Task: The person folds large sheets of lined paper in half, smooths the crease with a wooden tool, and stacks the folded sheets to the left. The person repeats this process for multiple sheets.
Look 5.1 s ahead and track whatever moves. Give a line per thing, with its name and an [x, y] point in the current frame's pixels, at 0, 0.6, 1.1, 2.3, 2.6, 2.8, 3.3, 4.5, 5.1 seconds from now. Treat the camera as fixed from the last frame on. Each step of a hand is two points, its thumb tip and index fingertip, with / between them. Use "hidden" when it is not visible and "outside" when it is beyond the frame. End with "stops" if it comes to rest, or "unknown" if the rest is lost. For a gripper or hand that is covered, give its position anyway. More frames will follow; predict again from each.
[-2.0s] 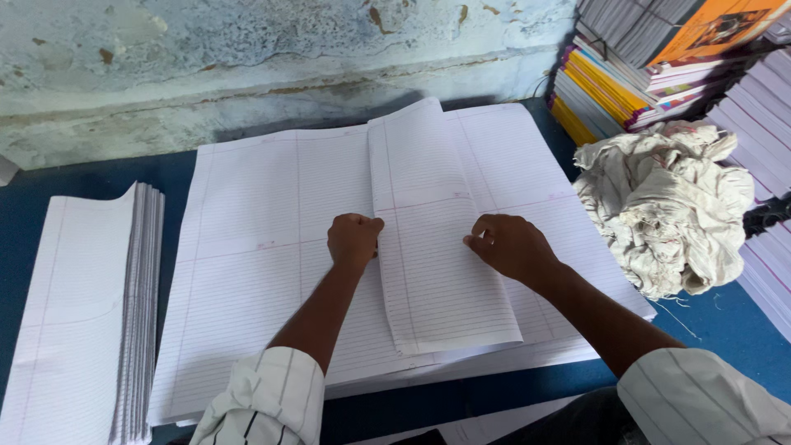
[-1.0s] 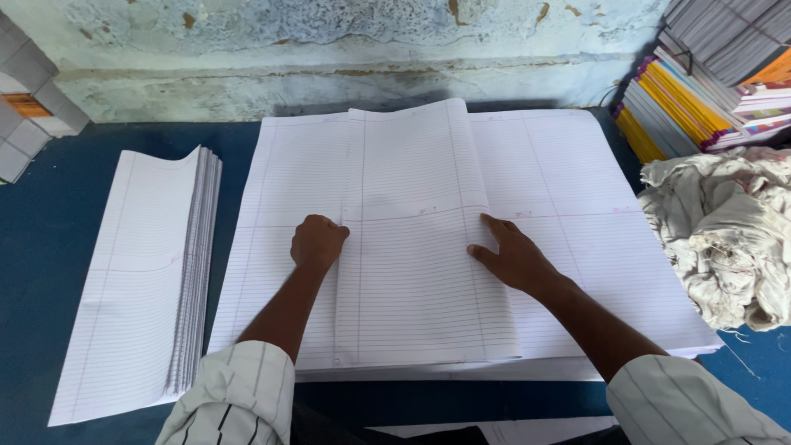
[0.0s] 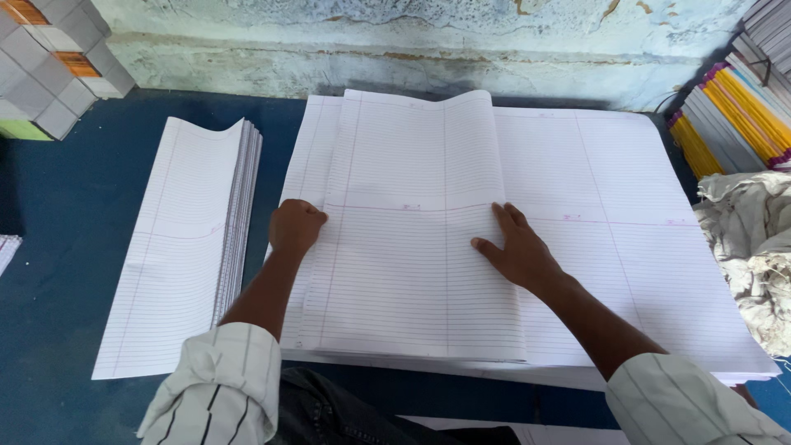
large lined paper sheet: [410, 222] [393, 220] [381, 220] [377, 220] [376, 220] [375, 220] [380, 222] stops
left hand: [326, 217]/[318, 221] [299, 214]/[292, 220] [283, 215]/[276, 220] [277, 214]/[274, 218] [275, 214]/[273, 218] [275, 216]/[274, 219] [283, 218]/[286, 211] [408, 255]/[374, 215] [402, 238]/[425, 214]
right hand: [476, 241]/[501, 207] [458, 237]/[483, 204] [447, 233]/[469, 203] [459, 217]/[475, 195] [455, 227]/[472, 197] [452, 228]/[470, 193] [454, 229]/[463, 202] [459, 232]/[469, 204] [527, 233]/[542, 213]

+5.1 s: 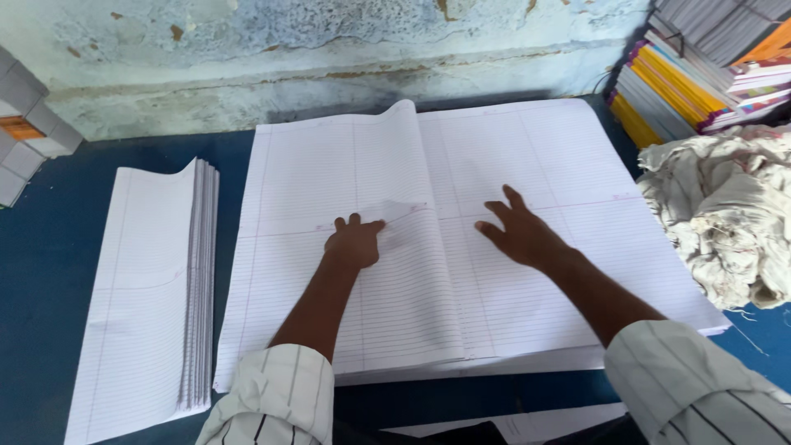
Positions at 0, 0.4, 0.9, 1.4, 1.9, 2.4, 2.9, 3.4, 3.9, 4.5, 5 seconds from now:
flat wooden creasing tool: [714, 371] [714, 371] [714, 371] [714, 371] [714, 371] [740, 400] [781, 366] [743, 284] [559, 223] [439, 230] [432, 250]
left hand: [362, 248]/[382, 221] [362, 263]/[382, 213] [362, 270]/[382, 221] [375, 263]/[380, 221] [377, 262]/[379, 221] [372, 264]/[378, 221] [372, 261]/[378, 218] stops
right hand: [479, 226]/[492, 204] [574, 236]/[577, 231] [686, 268]/[682, 269] [723, 331]/[719, 329] [709, 377]/[724, 379] [707, 380]/[710, 379] [759, 347]/[754, 343] [716, 265]/[707, 245] [547, 221]/[536, 205] [443, 237]/[431, 217] [443, 258]/[427, 238]

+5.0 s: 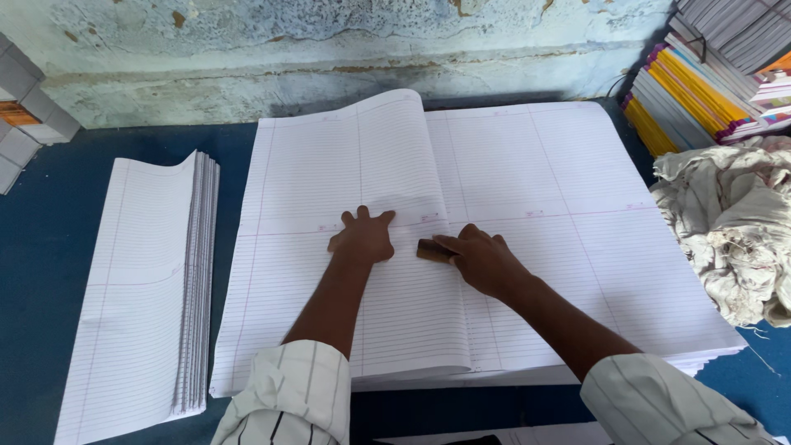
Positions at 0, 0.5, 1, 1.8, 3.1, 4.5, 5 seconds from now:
flat wooden creasing tool: [447, 253] [451, 235] [444, 207] [440, 180] [430, 135] [430, 121] [432, 139]
left hand: [382, 256]/[390, 213] [386, 261]/[387, 206] [383, 259]/[374, 197] [381, 259]/[371, 191] stops
right hand: [455, 260]/[439, 240] [459, 239]/[444, 220] [451, 210]/[439, 191] [445, 182]/[435, 165] [431, 140]/[431, 121] [430, 127]/[434, 108] [432, 146]/[435, 125]

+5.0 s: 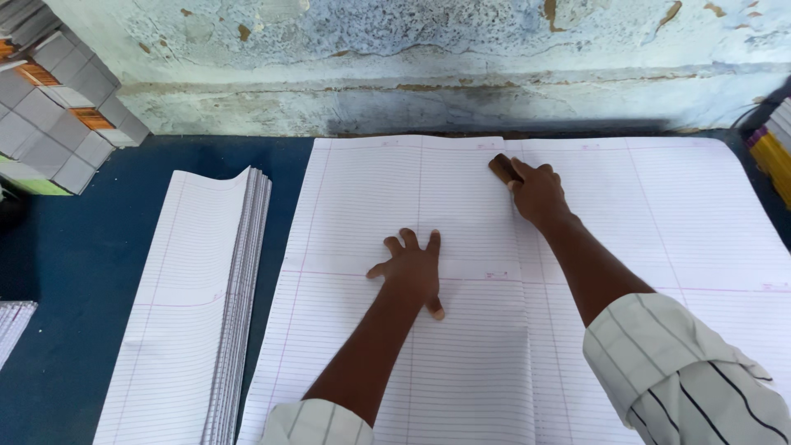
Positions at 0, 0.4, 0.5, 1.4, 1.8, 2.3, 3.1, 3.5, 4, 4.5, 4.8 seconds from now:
flat wooden creasing tool: [510, 177] [514, 194] [515, 197] [520, 239] [525, 256] [529, 276] [538, 323] [542, 342] [549, 370] [560, 406] [562, 426]
left hand: [439, 321]/[433, 233] [441, 321]/[442, 242] [442, 321]/[445, 245] [447, 340]/[452, 263] [451, 340]/[454, 263] [457, 338]/[449, 274] [453, 338]/[445, 274] [454, 335]/[443, 276] [454, 331]/[437, 275] stops
right hand: [510, 183]/[514, 158] [513, 201]/[516, 176] [513, 204]/[516, 179] [516, 244]/[515, 217] [524, 261]/[518, 231] [529, 282]/[519, 251] [539, 327]/[523, 295] [545, 347]/[525, 314] [553, 374]/[529, 341] [564, 405]/[537, 375] [570, 426]/[539, 398]

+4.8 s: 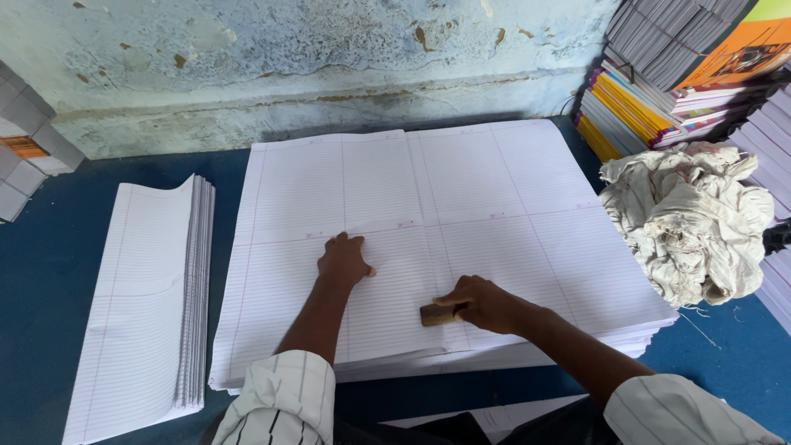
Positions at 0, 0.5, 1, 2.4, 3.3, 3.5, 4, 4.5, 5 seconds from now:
large lined paper sheet: [330, 242] [331, 242] [331, 242] [329, 243] [332, 241] [331, 241] [332, 243] [355, 241] [404, 234]
flat wooden creasing tool: [446, 313] [449, 325] [452, 335] [537, 256] stops
left hand: [374, 277]/[358, 239] [375, 276]/[358, 239] [374, 276]/[358, 238] [373, 276]/[357, 239] [301, 267]/[289, 257] [266, 271]/[258, 263] [247, 277]/[225, 279] [274, 272]/[253, 276] [310, 258]/[298, 250]
right hand: [456, 318]/[435, 305] [459, 324]/[437, 318] [461, 333]/[440, 331] [536, 252]/[543, 240] [427, 243]/[441, 228] [419, 241]/[437, 226] [413, 224]/[419, 228] [439, 222]/[443, 225] [483, 206]/[485, 211]

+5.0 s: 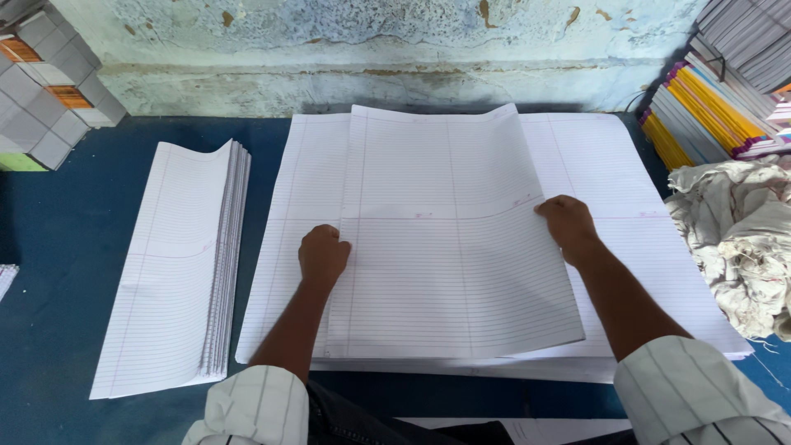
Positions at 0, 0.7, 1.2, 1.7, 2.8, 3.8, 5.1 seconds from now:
large lined paper sheet: [447, 227] [440, 230] [431, 231] [422, 229] [409, 226] stops
left hand: [347, 242]/[336, 233] [363, 246]/[354, 240] [366, 250]/[356, 242] [366, 247]/[357, 244] [366, 242]/[357, 243] [363, 239]/[362, 242] [369, 233]/[372, 220]
right hand: [537, 207]/[537, 212] [478, 206]/[502, 196] [473, 229]/[468, 211] [456, 230]/[478, 202] [412, 239]/[435, 203] [407, 248]/[431, 208] [406, 251]/[428, 210]

